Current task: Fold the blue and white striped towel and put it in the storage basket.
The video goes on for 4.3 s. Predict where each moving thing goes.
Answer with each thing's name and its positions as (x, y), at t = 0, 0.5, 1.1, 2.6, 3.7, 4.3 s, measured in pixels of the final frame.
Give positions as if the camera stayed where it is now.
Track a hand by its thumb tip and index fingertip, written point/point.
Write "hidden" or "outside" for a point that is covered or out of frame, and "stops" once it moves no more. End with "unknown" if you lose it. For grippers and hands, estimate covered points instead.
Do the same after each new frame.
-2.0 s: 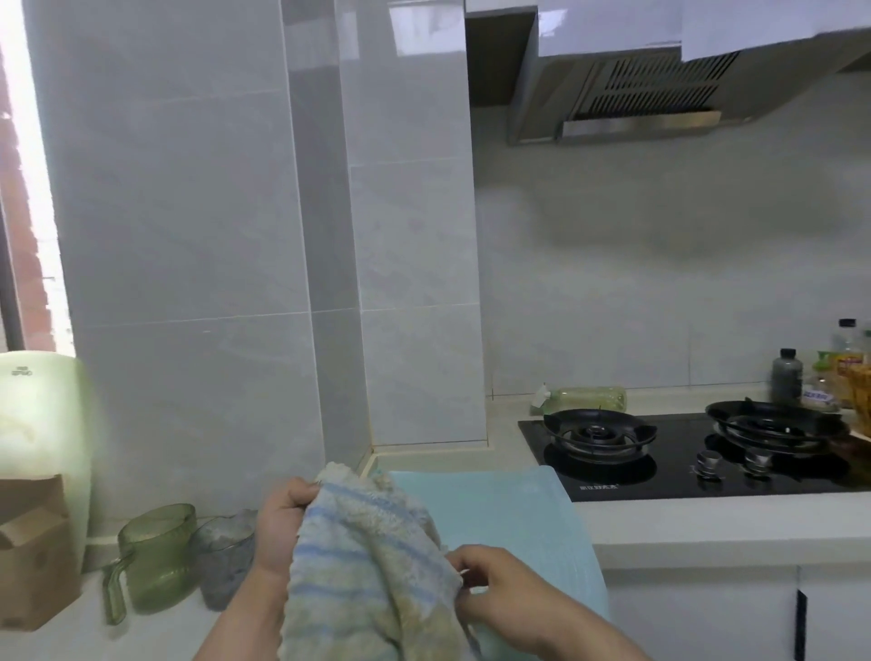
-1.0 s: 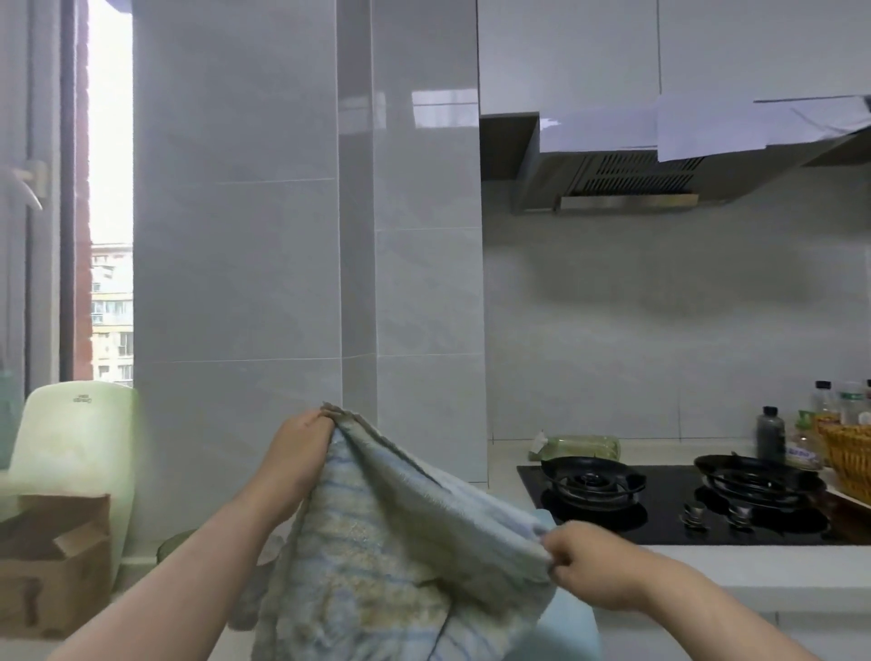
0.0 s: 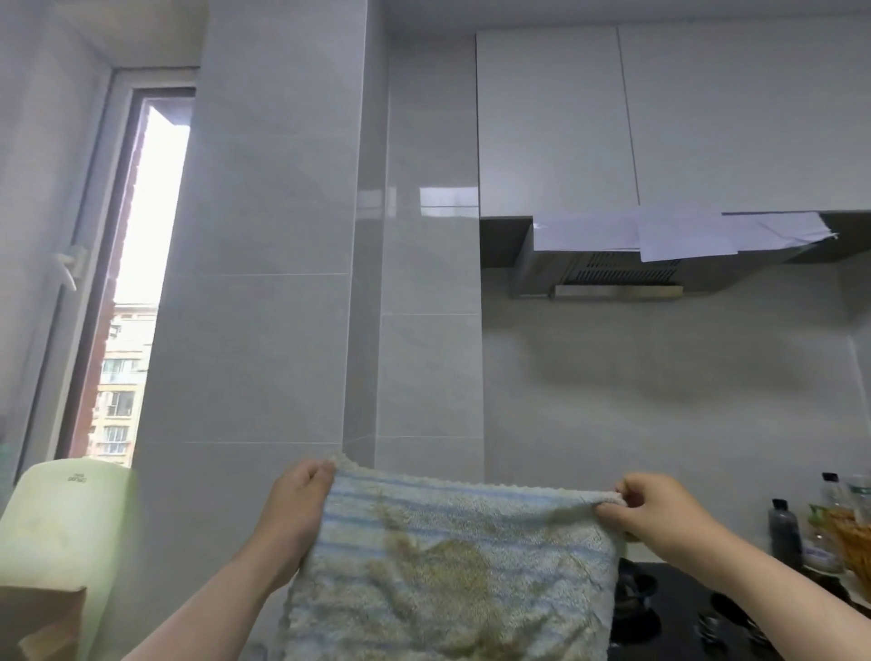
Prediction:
blue and white striped towel: (456, 575) (477, 571) (472, 584) outside outside outside
left hand: (328, 462)/(333, 491) (331, 477)/(354, 472) (322, 482)/(325, 493) (302, 522)/(300, 554) outside outside
right hand: (598, 513)/(619, 522) (610, 474)/(607, 480) (601, 475)/(603, 474) (598, 541)/(603, 543) outside outside

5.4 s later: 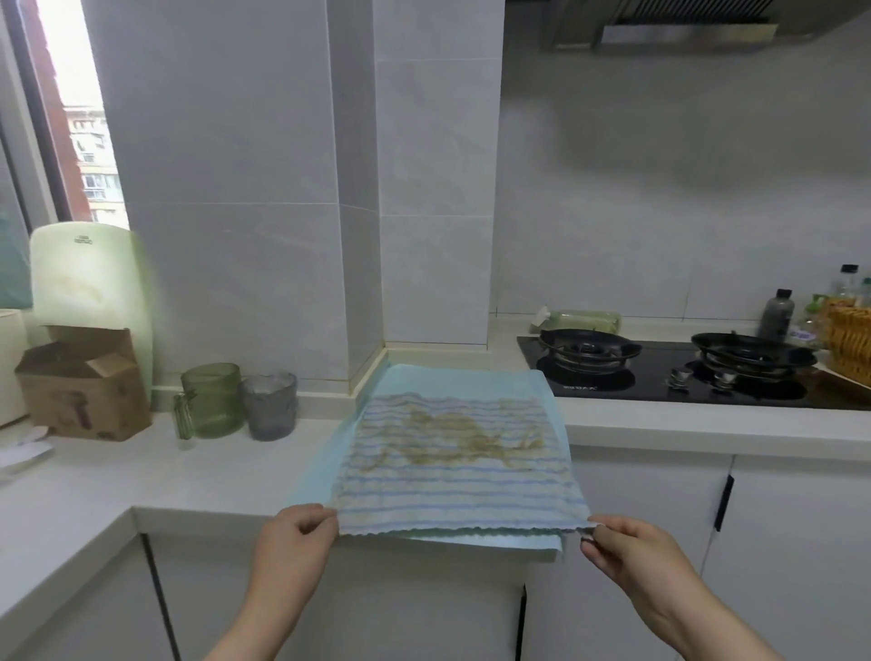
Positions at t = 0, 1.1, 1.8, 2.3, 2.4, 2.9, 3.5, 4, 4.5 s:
blue and white striped towel: (459, 463) (462, 463) (464, 465) (467, 464) (467, 464) (465, 464) (466, 469) (457, 482) (447, 479)
left hand: (342, 523)/(343, 535) (348, 509)/(340, 509) (334, 519)/(340, 504) (367, 476)/(367, 484) (366, 481)/(368, 484) (356, 484)/(357, 479) (348, 518)/(330, 520) (309, 514)/(313, 505) (295, 517)/(300, 497)
right hand: (596, 536)/(582, 529) (589, 531)/(583, 525) (589, 539)/(587, 539) (590, 531)/(592, 533) (590, 531)/(592, 532) (595, 523)/(592, 526) (597, 533)/(595, 536) (601, 567)/(593, 544) (616, 498)/(603, 497)

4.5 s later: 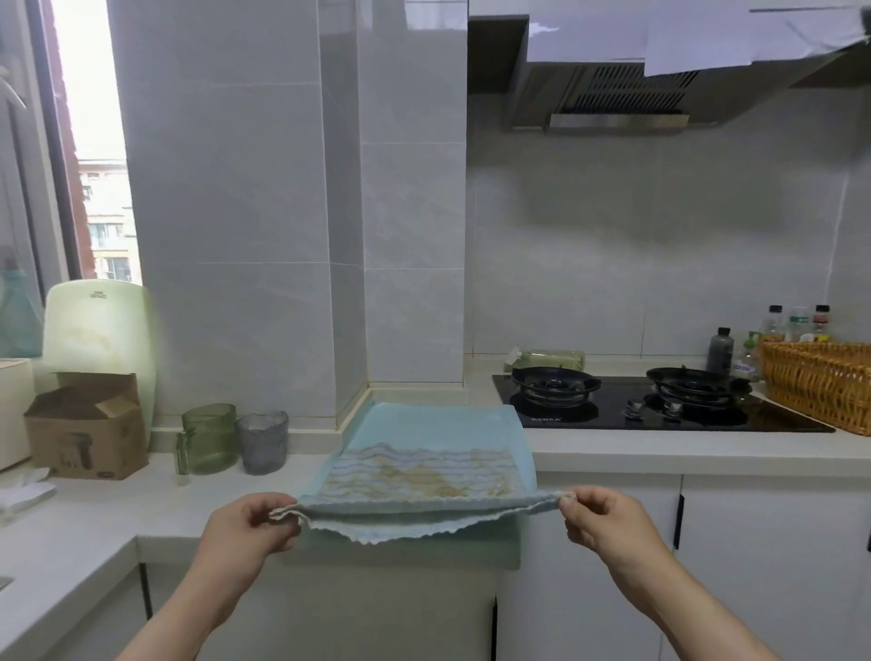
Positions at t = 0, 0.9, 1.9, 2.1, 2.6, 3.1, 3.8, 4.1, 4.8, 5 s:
left hand: (291, 531)/(297, 513) (318, 485)/(325, 496) (324, 462)/(326, 472) (321, 458)/(322, 470) (342, 453)/(342, 450) (347, 453)/(342, 464) (475, 469)/(476, 452) (501, 483)/(503, 467) (477, 453)/(486, 458) (471, 453)/(477, 459)
right hand: (561, 503)/(550, 501) (531, 462)/(528, 477) (505, 453)/(502, 465) (506, 448)/(504, 461) (494, 449)/(494, 465) (500, 453)/(493, 459) (530, 494)/(520, 503) (522, 494)/(518, 511) (518, 467)/(509, 481) (502, 469)/(502, 482)

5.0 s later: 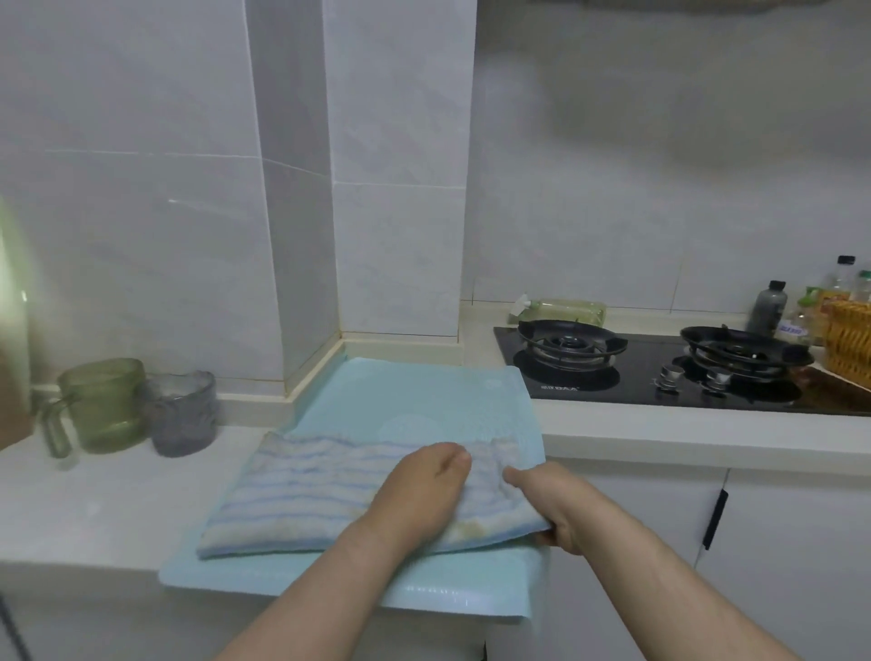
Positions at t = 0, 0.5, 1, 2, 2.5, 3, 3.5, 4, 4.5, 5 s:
blue and white striped towel: (377, 495) (435, 516) (466, 503) (366, 516) (379, 501) (382, 497) (389, 503) (393, 505) (398, 507) (394, 458)
left hand: (462, 449)/(470, 454) (437, 510)/(425, 459) (473, 505)/(466, 459) (293, 439)/(315, 466) (327, 488)/(321, 488) (308, 490)/(303, 493) (365, 473)/(365, 441) (376, 480)/(374, 442) (383, 488)/(363, 440) (357, 425)/(317, 358)
right hand: (503, 467)/(503, 483) (549, 468)/(535, 498) (583, 460)/(569, 468) (338, 441)/(346, 442) (431, 537)/(427, 505) (443, 545)/(407, 508) (414, 556)/(414, 544) (401, 477)/(424, 447) (439, 472)/(451, 460) (411, 411)/(396, 398)

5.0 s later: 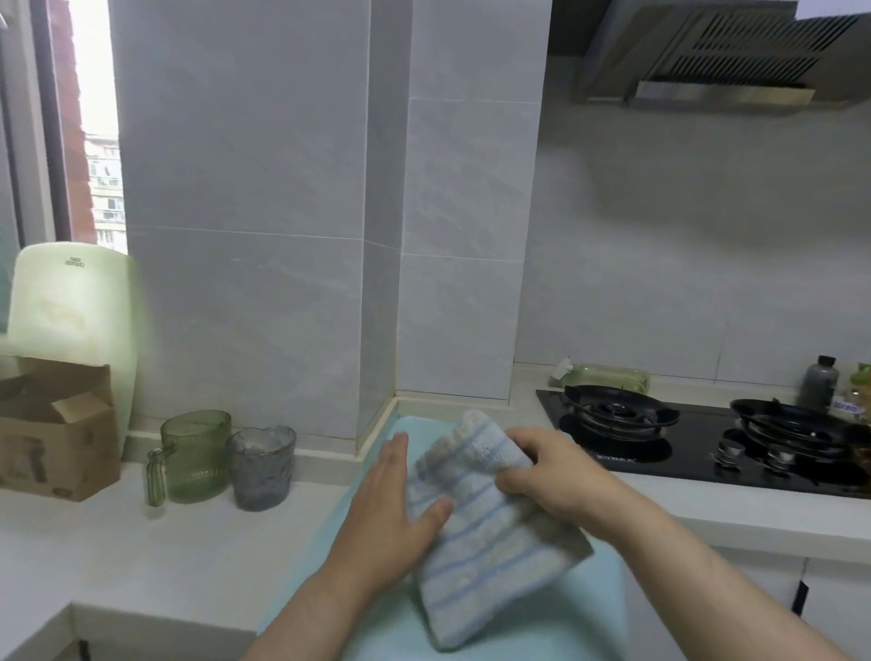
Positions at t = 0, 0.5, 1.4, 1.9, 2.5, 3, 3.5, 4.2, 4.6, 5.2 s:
blue and white striped towel: (487, 529) (470, 489) (468, 519) (464, 517) (463, 529) (466, 518) (463, 519) (461, 514) (479, 512) (476, 515)
left hand: (450, 492)/(408, 423) (443, 484)/(453, 459) (461, 512)/(445, 489) (434, 520)/(442, 479) (396, 469)/(441, 494) (447, 529)/(419, 461) (438, 532)/(416, 461) (414, 545)/(417, 506) (443, 464)/(439, 488) (422, 463)/(427, 489)
right hand: (504, 482)/(488, 468) (505, 434)/(521, 417) (497, 522)/(496, 486) (513, 539)/(494, 482) (525, 514)/(498, 503) (509, 528)/(512, 480) (490, 539)/(503, 494) (505, 547)/(504, 505) (516, 496)/(511, 501) (542, 476)/(525, 514)

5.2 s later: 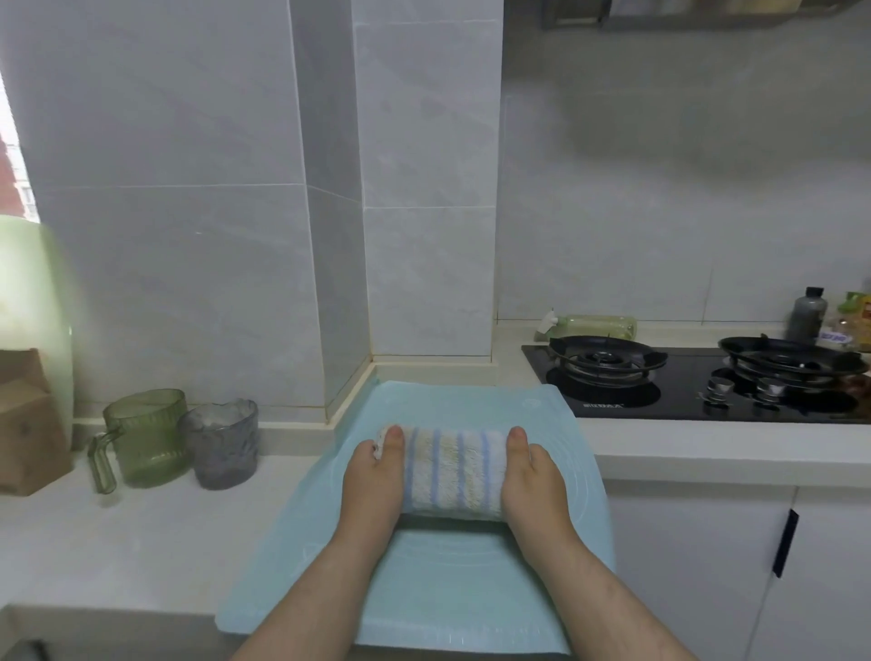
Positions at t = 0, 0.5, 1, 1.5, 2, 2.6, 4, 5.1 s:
blue and white striped towel: (453, 472) (452, 472) (452, 479) (450, 474) (437, 301) (806, 138) outside outside
left hand: (392, 423)/(400, 449) (389, 421)/(397, 439) (385, 427)/(399, 456) (386, 436)/(395, 471) (378, 260)/(395, 302) (769, 136)/(697, 166) outside outside
right hand: (520, 425)/(505, 466) (520, 424)/(505, 461) (520, 429)/(513, 474) (511, 435)/(508, 481) (462, 284)/(478, 295) outside outside outside

